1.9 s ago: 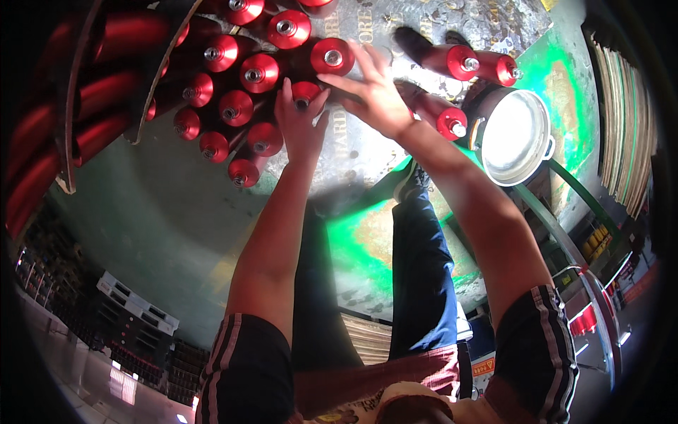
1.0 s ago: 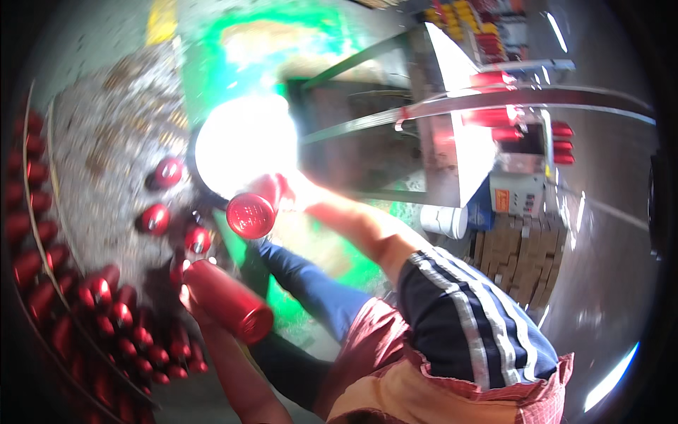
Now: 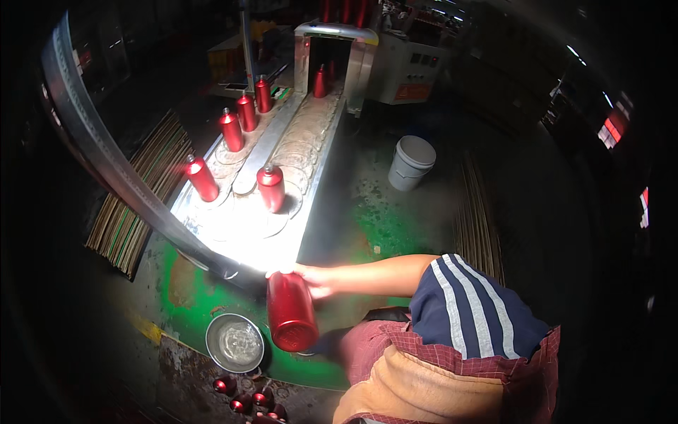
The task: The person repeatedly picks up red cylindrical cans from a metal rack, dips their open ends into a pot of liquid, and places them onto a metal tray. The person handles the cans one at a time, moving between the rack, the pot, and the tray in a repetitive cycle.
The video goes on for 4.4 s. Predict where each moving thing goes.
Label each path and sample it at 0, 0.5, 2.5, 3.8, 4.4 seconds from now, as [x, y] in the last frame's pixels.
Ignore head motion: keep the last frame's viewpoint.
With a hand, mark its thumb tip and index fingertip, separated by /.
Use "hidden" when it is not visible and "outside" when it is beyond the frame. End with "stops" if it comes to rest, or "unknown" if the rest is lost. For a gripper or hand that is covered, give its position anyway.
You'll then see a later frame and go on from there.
red metal bottle: [265, 420] hidden [307, 85] [343, 133] hidden
red metal bottle: [290, 311] [361, 208] [310, 95] [310, 95] hidden
left hand: [227, 386]/[228, 377] [275, 186]/[276, 188] [297, 107]/[295, 101] [392, 391]/[387, 389] outside
right hand: [280, 272]/[268, 281] [373, 177]/[360, 180] [365, 111]/[362, 102] [374, 324]/[365, 328] [312, 389]/[302, 391]

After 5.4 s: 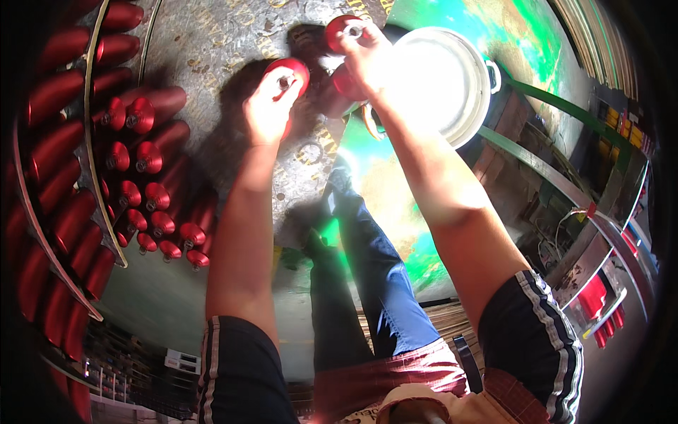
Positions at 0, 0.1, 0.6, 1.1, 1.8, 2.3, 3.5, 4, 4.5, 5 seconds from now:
red metal bottle: [285, 81] [283, 83] [285, 308] [411, 411] [588, 295] [589, 281] [589, 281] [589, 281] [589, 281] hidden
red metal bottle: [344, 35] [342, 46] [440, 286] [477, 366] [523, 340] [598, 314] hidden hidden hidden hidden
red metal bottle: [345, 85] [346, 93] [423, 277] [447, 370] [492, 340] [569, 312] [588, 285] [588, 285] [588, 285] hidden
red metal bottle: [282, 127] [278, 134] [266, 344] [354, 423] [574, 319] [591, 287] [594, 276] [594, 276] [594, 276] hidden
left hand: [295, 84]/[286, 72] [291, 98]/[282, 87] [276, 327]/[274, 323] [380, 402]/[387, 403] [588, 309]/[593, 299] [602, 282]/[608, 269] [586, 285]/[594, 280] [590, 289]/[599, 284] [468, 369]/[470, 362] [298, 396]/[295, 387]
right hand: [336, 42]/[346, 28] [340, 54]/[343, 43] [437, 317]/[440, 300] [470, 376]/[480, 364] [518, 348]/[522, 344] [596, 325]/[598, 321] [616, 265]/[619, 261] [547, 324]/[549, 319] [509, 349]/[511, 345] [395, 381]/[389, 386]

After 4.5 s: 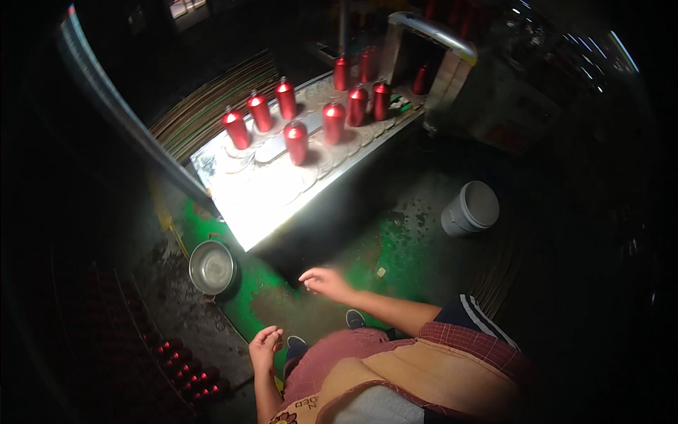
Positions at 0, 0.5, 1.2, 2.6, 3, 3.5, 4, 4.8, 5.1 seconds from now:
red metal bottle: hidden hidden hidden [214, 334] [196, 301] [197, 318] [194, 329] stops
red metal bottle: hidden hidden hidden [214, 291] [208, 259] [212, 274] [194, 307] [194, 314] [194, 314]
red metal bottle: hidden hidden hidden hidden hidden hidden [194, 381] [207, 389] [212, 389]
left hand: [274, 334]/[275, 329] [240, 418]/[240, 414] [252, 413]/[244, 413] [196, 334]/[202, 328] [201, 282]/[204, 280] [187, 312]/[192, 303] [201, 326]/[194, 322] [219, 384]/[211, 385] [220, 386]/[215, 386]
right hand: [306, 283]/[301, 280] [241, 371]/[230, 371] [217, 383]/[211, 384] [212, 283]/[215, 282] [204, 262]/[207, 264] [208, 261]/[213, 260] [203, 312]/[194, 308] [210, 383]/[204, 385] [212, 383]/[208, 383]

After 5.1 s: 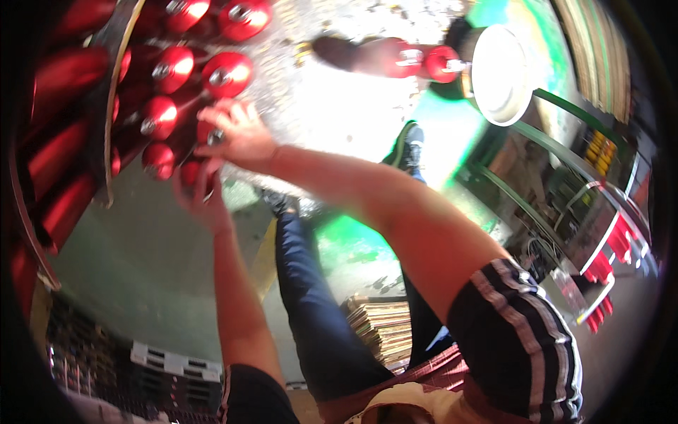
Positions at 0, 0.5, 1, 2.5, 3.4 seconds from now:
red metal bottle: [197, 175] [388, 198] [529, 105] [304, 121] [304, 121]
red metal bottle: [215, 127] [510, 198] [565, 149] [389, 138] [389, 138]
red metal bottle: [160, 160] [160, 160] [160, 160] [160, 160] [235, 236]
red metal bottle: [228, 74] [228, 74] [228, 74] [228, 74] [405, 141]
left hand: [217, 172]/[204, 163] [342, 162]/[337, 124] [530, 113]/[529, 107] [188, 178]/[159, 168] [158, 246]/[160, 204]
right hand: [216, 164]/[206, 154] [517, 172]/[496, 152] [549, 121]/[543, 117] [302, 154]/[270, 133] [456, 137]/[438, 111]

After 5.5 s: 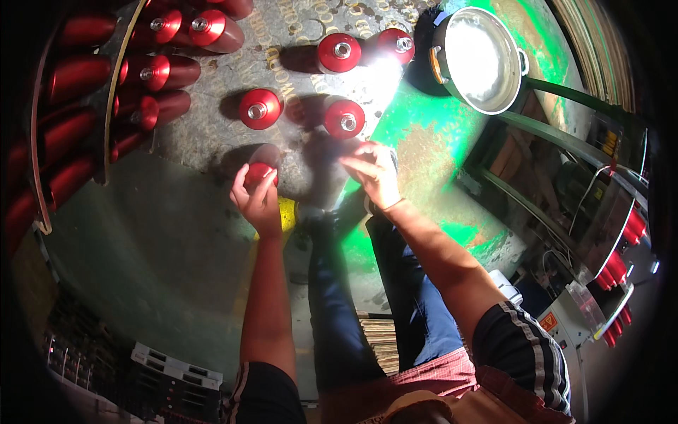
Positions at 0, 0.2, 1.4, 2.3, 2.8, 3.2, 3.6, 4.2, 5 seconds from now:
red metal bottle: [260, 108] [260, 108] [497, 342] [617, 279] [621, 274] [610, 269] [614, 276] [609, 287] hidden
red metal bottle: [343, 118] [343, 118] [549, 350] [605, 293] [602, 261] hidden hidden hidden hidden
red metal bottle: [261, 176] [264, 165] [427, 376] [613, 287] [614, 286] [609, 263] [614, 264] [610, 277] hidden
red metal bottle: hidden hidden hidden [596, 308] [597, 264] [602, 279] [602, 279] [602, 279] hidden
left hand: [270, 177]/[272, 168] [267, 154]/[262, 145] [479, 362]/[499, 340] [619, 287]/[623, 277] [618, 284]/[622, 276] [609, 276]/[611, 268] [616, 278]/[618, 270] [545, 334]/[544, 326] [257, 338]/[246, 315]
right hand: [351, 171]/[340, 160] [341, 160]/[341, 151] [523, 360]/[535, 346] [603, 291]/[603, 289] [604, 256]/[604, 256] [604, 282]/[605, 282] [590, 313]/[591, 312] [570, 302]/[577, 298] [530, 323]/[544, 314]

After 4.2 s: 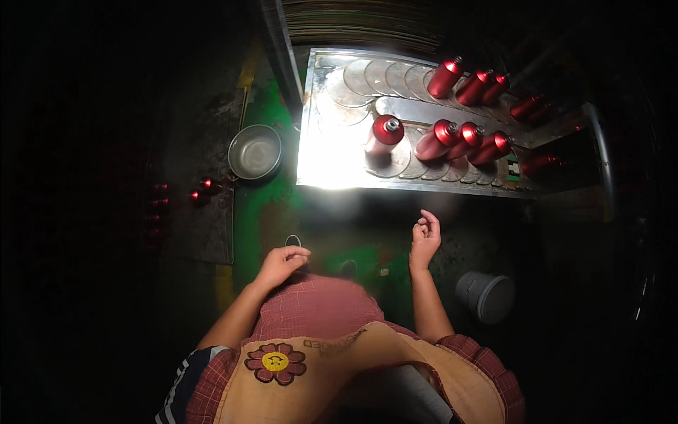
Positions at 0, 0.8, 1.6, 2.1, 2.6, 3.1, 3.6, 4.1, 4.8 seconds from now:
red metal bottle: hidden hidden [159, 227] [160, 230] [181, 170] [203, 140] [176, 209] [181, 207] [185, 197]
red metal bottle: hidden [179, 198] [179, 198] [182, 199] [253, 168] [274, 146] [221, 188] [218, 215] [229, 197]
left hand: [306, 260]/[308, 255] [157, 255]/[159, 252] [164, 226]/[158, 223] [158, 233]/[155, 229] [188, 159]/[191, 152] [218, 128]/[221, 126] [175, 192]/[185, 191] [188, 209]/[184, 203] [191, 195]/[187, 185]
right hand: [416, 224]/[422, 211] [182, 219]/[175, 211] [167, 202]/[158, 196] [169, 199]/[162, 191] [235, 145]/[226, 142] [251, 121]/[246, 121] [206, 155]/[209, 152] [202, 214]/[194, 205] [206, 185]/[212, 176]

